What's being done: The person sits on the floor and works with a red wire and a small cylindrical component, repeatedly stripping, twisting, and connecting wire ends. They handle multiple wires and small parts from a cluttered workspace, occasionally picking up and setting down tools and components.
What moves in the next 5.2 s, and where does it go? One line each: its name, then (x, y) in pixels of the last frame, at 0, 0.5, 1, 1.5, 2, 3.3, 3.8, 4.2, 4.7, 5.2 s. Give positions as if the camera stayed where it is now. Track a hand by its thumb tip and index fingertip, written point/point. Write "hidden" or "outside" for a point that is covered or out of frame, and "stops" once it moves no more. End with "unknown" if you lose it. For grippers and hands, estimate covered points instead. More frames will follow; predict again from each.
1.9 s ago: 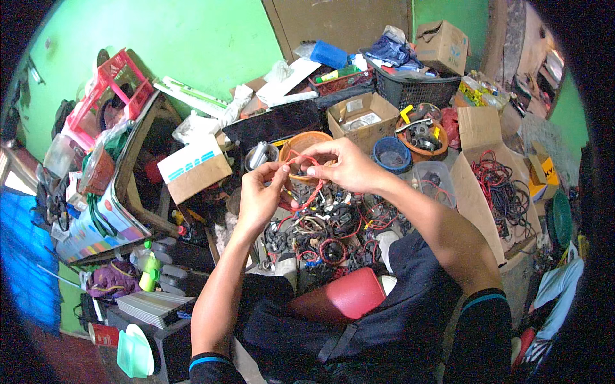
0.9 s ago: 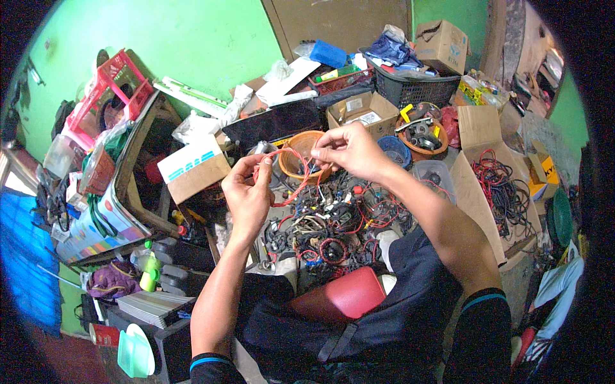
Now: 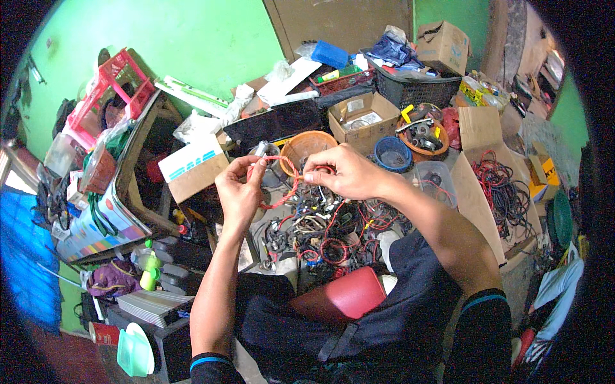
coiled red wire: (277, 181) (286, 178) (289, 180) (306, 182) (311, 186) (312, 191) (312, 194) (313, 197) (311, 203) (307, 198)
left hand: (263, 160)/(262, 161) (270, 160)/(271, 161) (275, 161)/(275, 162) (288, 166)/(289, 165) (294, 171)/(294, 169) (299, 176)/(297, 172) (300, 177)/(299, 175) (301, 179)/(299, 177) (301, 186)/(300, 183) (293, 179)/(298, 175)
right hand: (311, 180)/(310, 179) (316, 167)/(315, 162) (304, 172)/(300, 155) (314, 165)/(311, 155) (316, 163)/(309, 155) (316, 173)/(310, 164) (317, 176)/(311, 167) (319, 181)/(312, 173) (321, 191)/(314, 180) (310, 183)/(309, 180)

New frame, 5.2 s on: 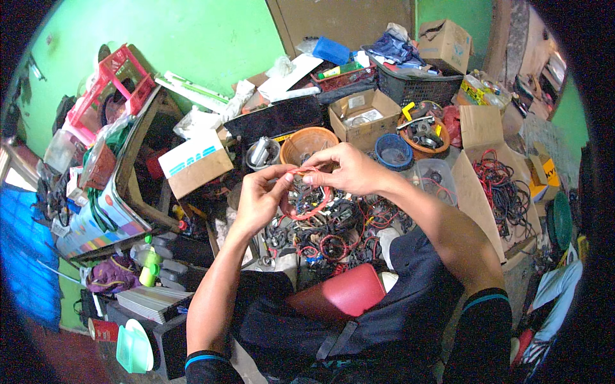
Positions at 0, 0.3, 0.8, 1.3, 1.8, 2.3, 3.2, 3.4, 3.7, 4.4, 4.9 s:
coiled red wire: (306, 194) (290, 184) (271, 174) (287, 178) (268, 168) (268, 173) (260, 173) (263, 169) (254, 171) (267, 178) (243, 165)
left hand: (292, 174)/(297, 171) (276, 164)/(279, 163) (255, 157)/(255, 155) (274, 160)/(272, 154) (254, 154)/(253, 151) (255, 157)/(256, 154) (241, 160)/(242, 155) (251, 155)/(255, 152) (236, 150)/(242, 144) (253, 162)/(259, 158) (234, 161)/(237, 156)
right hand: (309, 179)/(308, 176) (317, 176)/(322, 175) (319, 163)/(316, 167) (309, 172)/(310, 168) (321, 155)/(325, 155) (330, 177)/(340, 177) (337, 143)/(339, 143) (334, 132)/(339, 132) (336, 138)/(346, 142) (324, 162)/(329, 160) (345, 137)/(348, 136)

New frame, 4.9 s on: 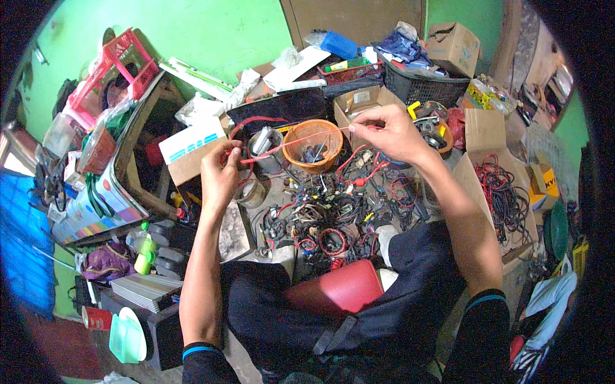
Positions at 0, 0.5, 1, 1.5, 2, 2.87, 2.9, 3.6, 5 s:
coiled red wire: (248, 154) (288, 161) (298, 168) (235, 176) (282, 178) (155, 174) (171, 177) (298, 181) (290, 180)
left hand: (238, 148)/(241, 144) (291, 157)/(292, 145) (301, 174)/(300, 156) (206, 164)/(209, 151) (266, 166)/(280, 160) (151, 174)/(146, 170) (154, 173)/(149, 169) (282, 155)/(277, 155) (271, 156)/(265, 158)
right hand: (353, 131)/(356, 130) (314, 166)/(316, 168) (325, 157)/(305, 145) (461, 96)/(458, 88) (338, 155)/(323, 132) (501, 169)/(505, 170) (499, 168)/(504, 168) (330, 199)/(326, 198) (329, 200)/(328, 201)

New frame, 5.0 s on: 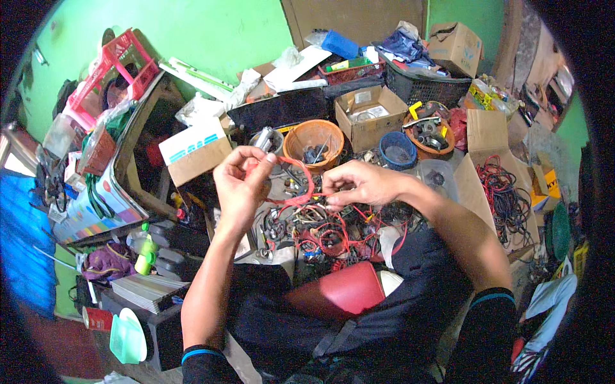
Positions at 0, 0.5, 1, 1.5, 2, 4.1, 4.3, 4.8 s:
coiled red wire: (291, 181) (195, 180) (271, 150) (301, 154) (296, 171) (203, 194) (222, 188) (244, 164)
left hand: (272, 157)/(266, 159) (170, 167)/(170, 166) (236, 131)/(245, 131) (294, 146)/(298, 145) (264, 139)/(271, 150) (178, 175)/(183, 185) (194, 166)/(198, 177) (212, 143)/(216, 151)
right hand: (331, 202)/(330, 203) (487, 175)/(493, 172) (323, 166)/(323, 172) (322, 169)/(317, 163) (308, 216)/(320, 190) (517, 157)/(517, 152) (479, 149)/(482, 135) (376, 116)/(370, 118)

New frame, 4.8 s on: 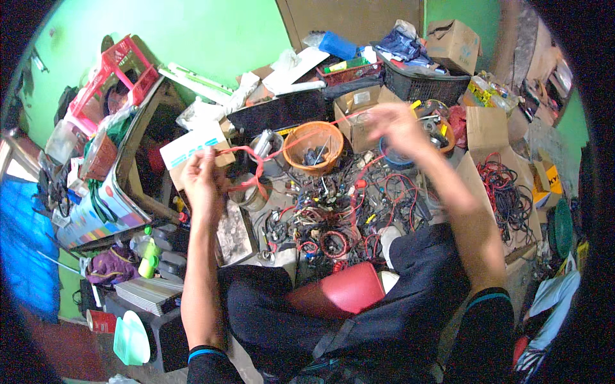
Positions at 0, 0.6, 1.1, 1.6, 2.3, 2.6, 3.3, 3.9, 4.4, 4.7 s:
coiled red wire: (242, 169) (204, 187) (243, 147) (298, 167) (306, 172) (317, 163) (311, 190) (157, 218) (275, 197) (292, 193)
left hand: (210, 149)/(214, 156) (173, 172)/(181, 178) (208, 141)/(216, 143) (288, 149)/(289, 147) (321, 176)/(322, 171) (307, 159)/(310, 158) (288, 163)/(295, 165) (136, 211)/(139, 205) (235, 163)/(249, 166) (254, 156)/(266, 160)
right hand: (372, 117)/(367, 119) (461, 152)/(462, 144) (316, 170)/(316, 181) (325, 154)/(330, 151) (326, 168)/(320, 163) (326, 164)/(321, 159) (354, 127)/(352, 143) (517, 142)/(512, 151) (312, 221)/(299, 193) (324, 190)/(312, 184)

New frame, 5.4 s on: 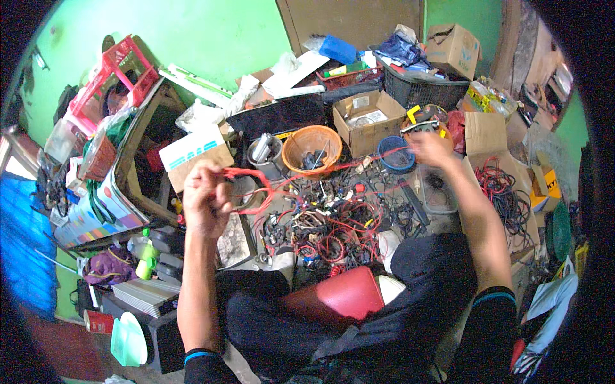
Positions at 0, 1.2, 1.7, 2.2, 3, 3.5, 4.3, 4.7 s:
coiled red wire: (247, 190) (199, 206) (263, 201) (252, 200) (225, 191) (274, 196) (309, 182) (314, 179)
left hand: (202, 169)/(216, 171) (162, 190)/(172, 190) (230, 170)/(242, 175) (213, 172)/(226, 177) (186, 174)/(195, 177) (260, 176)/(265, 177) (283, 184)/(283, 183) (291, 193)/(297, 183)
right hand: (411, 150)/(413, 145) (460, 188)/(463, 180) (310, 233)/(313, 244) (346, 194)/(338, 172) (440, 155)/(447, 157) (398, 197)/(407, 189) (327, 171)/(326, 173) (329, 166)/(330, 165)

